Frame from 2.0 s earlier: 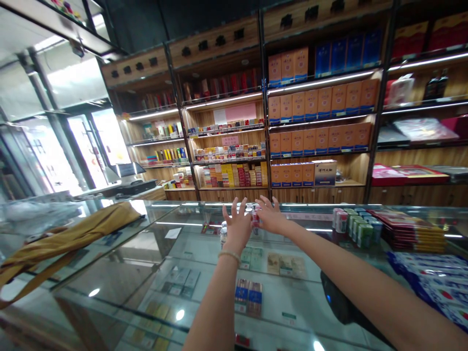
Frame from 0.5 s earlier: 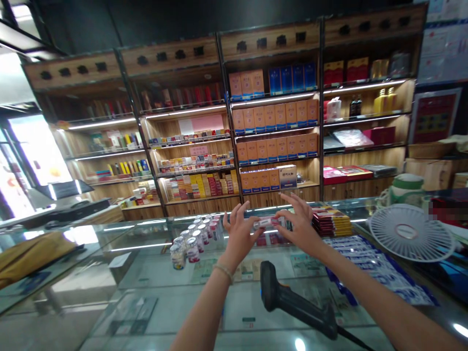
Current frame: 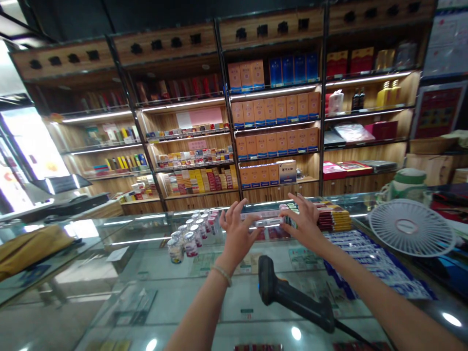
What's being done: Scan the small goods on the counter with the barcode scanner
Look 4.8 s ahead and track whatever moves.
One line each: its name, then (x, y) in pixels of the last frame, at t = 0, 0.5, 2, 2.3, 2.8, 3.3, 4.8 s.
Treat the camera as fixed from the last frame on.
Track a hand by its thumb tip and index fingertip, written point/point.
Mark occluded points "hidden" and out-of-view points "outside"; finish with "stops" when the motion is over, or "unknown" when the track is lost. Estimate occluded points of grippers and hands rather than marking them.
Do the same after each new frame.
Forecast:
black handheld barcode scanner: (292, 297) (292, 297) (296, 263) (286, 267) (282, 279) (290, 292) (290, 292)
small pink and white candy pack: (268, 221) (260, 225) (257, 223) (257, 222) (257, 222) (257, 222) (270, 208)
left hand: (261, 228)/(259, 220) (253, 229)/(251, 223) (251, 228)/(249, 223) (251, 228)/(249, 222) (250, 227)/(249, 223) (251, 227)/(249, 222) (260, 213)/(258, 203)
right hand: (282, 222)/(280, 217) (275, 245)/(272, 226) (295, 281)/(290, 259) (289, 278)/(283, 263) (274, 286)/(278, 268) (276, 249)/(278, 228) (272, 203)/(274, 202)

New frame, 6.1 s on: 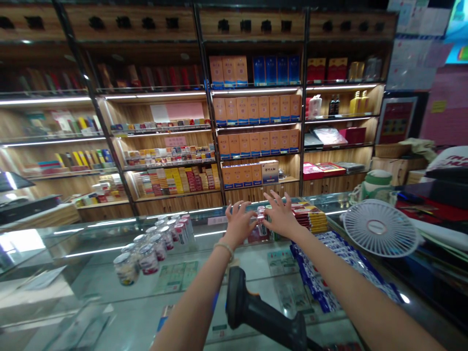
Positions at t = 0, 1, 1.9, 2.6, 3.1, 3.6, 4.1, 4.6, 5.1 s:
small pink and white candy pack: (261, 216) (263, 225) stops
left hand: (258, 222)/(257, 218) (256, 226)/(257, 215) (258, 223)/(260, 214) (256, 221)/(256, 203) (233, 210)/(230, 193) (172, 223)/(172, 211) (168, 237)/(174, 227) (167, 239)/(173, 238) (174, 236)/(176, 234)
right hand: (262, 220)/(263, 215) (267, 221)/(267, 214) (267, 219)/(268, 214) (266, 219)/(263, 203) (254, 211)/(251, 195) (210, 224)/(207, 207) (187, 238)/(183, 223) (180, 239)/(180, 233) (183, 236)/(185, 230)

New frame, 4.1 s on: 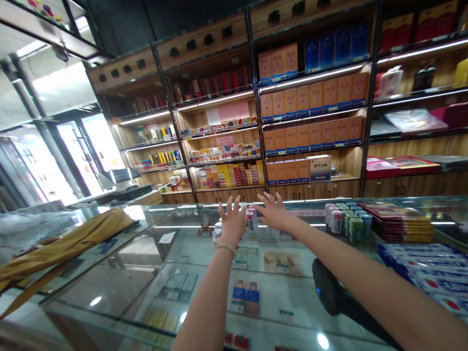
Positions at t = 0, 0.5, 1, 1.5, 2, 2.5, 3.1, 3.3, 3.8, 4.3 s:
black handheld barcode scanner: (348, 305) (348, 305) (348, 305) (348, 305) (348, 305) (348, 305) (348, 305) (348, 305) (341, 292) (362, 286)
small pink and white candy pack: (252, 220) (251, 218) (254, 214) (288, 210) (320, 214) (321, 217) (314, 219) (306, 218) stops
left hand: (244, 217)/(247, 209) (244, 218)/(247, 218) (251, 216)/(251, 214) (285, 211)/(283, 207) (316, 218)/(314, 212) (314, 225)/(312, 217) (305, 224)/(303, 218) (299, 223)/(298, 218) stops
right hand: (260, 219)/(254, 206) (253, 219)/(251, 214) (257, 217)/(257, 213) (291, 212)/(289, 206) (329, 216)/(325, 213) (339, 218)/(333, 212) (336, 221)/(331, 207) (333, 256)/(326, 232) (343, 301)/(343, 288) (372, 302)/(363, 273)

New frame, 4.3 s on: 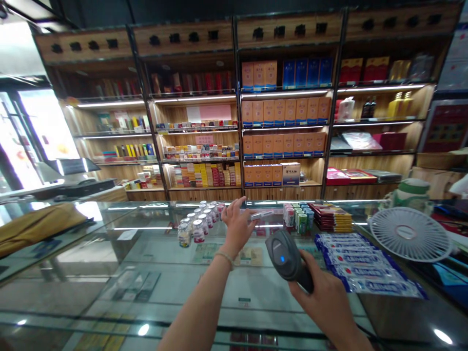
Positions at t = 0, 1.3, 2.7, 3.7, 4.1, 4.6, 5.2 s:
black handheld barcode scanner: (294, 266) (289, 287) stops
small pink and white candy pack: (262, 214) (267, 213) (277, 218) (289, 212) (289, 217) stops
left hand: (255, 220)/(255, 214) (259, 219)/(258, 213) (273, 221)/(272, 215) (289, 213)/(287, 211) (288, 215)/(286, 214) (287, 220)/(288, 209) (288, 218)/(288, 209)
right hand: (296, 276)/(293, 255) (283, 217)/(281, 200) (282, 220)/(281, 217) (296, 211)/(295, 208) (294, 216)/(294, 210) stops

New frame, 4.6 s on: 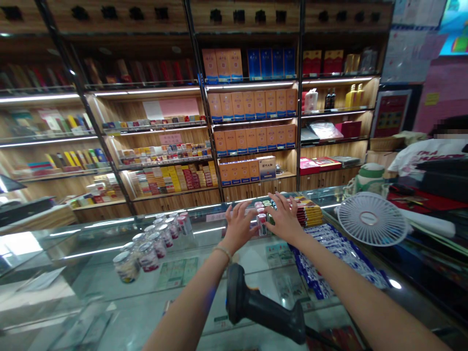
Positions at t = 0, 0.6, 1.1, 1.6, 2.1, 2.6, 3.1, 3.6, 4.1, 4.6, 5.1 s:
small pink and white candy pack: (186, 223) (186, 223) (186, 223) (186, 223) (186, 223) (186, 223) (186, 223) (184, 229) (185, 222) (214, 211) (246, 222)
left hand: (258, 226)/(258, 214) (259, 223)/(259, 213) (256, 225)/(255, 204) (232, 225)/(231, 205) (182, 220)/(180, 202) (165, 222)/(170, 208) (169, 231)/(176, 225) (168, 232)/(175, 230) (175, 227)/(177, 223) (206, 215)/(202, 211) (238, 229)/(238, 221)
right hand: (266, 220)/(265, 212) (267, 222)/(266, 213) (265, 222)/(264, 204) (258, 223)/(255, 207) (229, 220)/(226, 205) (196, 221)/(193, 206) (188, 232)/(183, 222) (181, 230)/(184, 225) (183, 225)/(185, 221) (210, 212)/(212, 207) (249, 226)/(248, 221)

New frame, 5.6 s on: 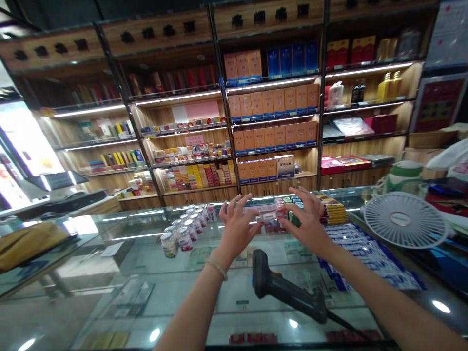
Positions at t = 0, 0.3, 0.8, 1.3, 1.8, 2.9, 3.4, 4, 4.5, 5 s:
black handheld barcode scanner: (285, 291) (285, 291) (285, 291) (276, 281) (297, 242) (270, 264) (278, 284) stops
small pink and white candy pack: (269, 215) (268, 217) (259, 214) (254, 211) (249, 208) (251, 208) (254, 209) (265, 213) (267, 214) (275, 212)
left hand: (259, 222)/(258, 216) (258, 224)/(256, 217) (250, 220)/(248, 215) (246, 217)/(244, 213) (240, 214)/(238, 210) (241, 215)/(240, 211) (243, 216)/(242, 211) (252, 220)/(250, 214) (259, 222)/(257, 217) (266, 219)/(265, 210)
right hand: (282, 216)/(280, 212) (283, 220)/(282, 213) (269, 253)/(276, 237) (269, 299)/(265, 269) (275, 257)/(271, 228) (266, 281)/(264, 256) (269, 238)/(270, 227) (276, 214)/(273, 206) (272, 216)/(272, 210) (279, 212)/(278, 207)

